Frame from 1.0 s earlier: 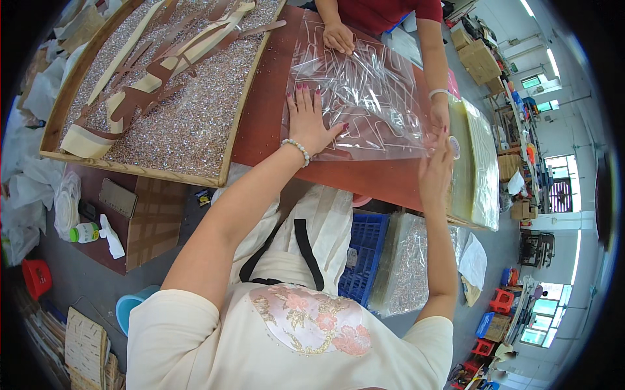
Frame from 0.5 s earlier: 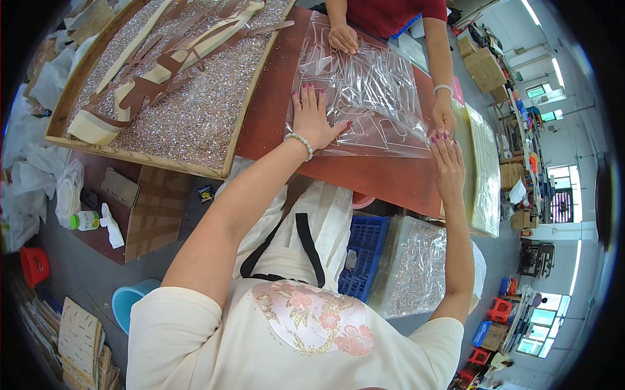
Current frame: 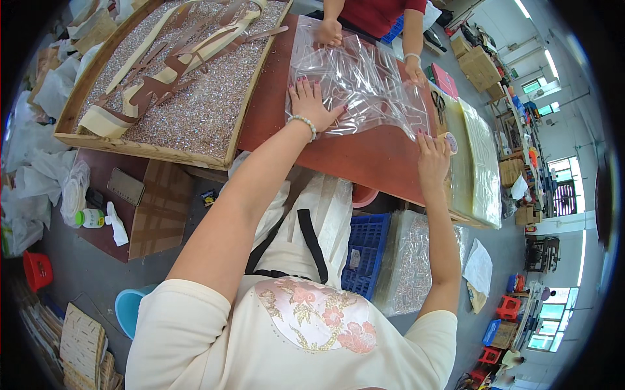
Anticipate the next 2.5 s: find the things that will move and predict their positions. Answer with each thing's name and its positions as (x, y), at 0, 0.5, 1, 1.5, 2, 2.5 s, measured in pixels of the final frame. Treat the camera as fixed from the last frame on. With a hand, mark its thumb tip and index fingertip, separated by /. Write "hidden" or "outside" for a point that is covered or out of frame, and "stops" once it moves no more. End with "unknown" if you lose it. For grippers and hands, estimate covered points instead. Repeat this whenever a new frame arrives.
clear plastic sheet with white outlines: (357, 88) (357, 88) (356, 105) (356, 115) (365, 102) (347, 110)
left hand: (343, 109)/(314, 82) (343, 93)/(313, 61) (327, 107)/(302, 75) (332, 125)/(309, 87) (329, 155)/(304, 106) (312, 177)/(283, 128)
right hand: (424, 148)/(420, 133) (420, 149)/(416, 133) (409, 160)/(402, 145) (417, 185)/(414, 168) (425, 220)/(425, 201) (415, 235)/(414, 218)

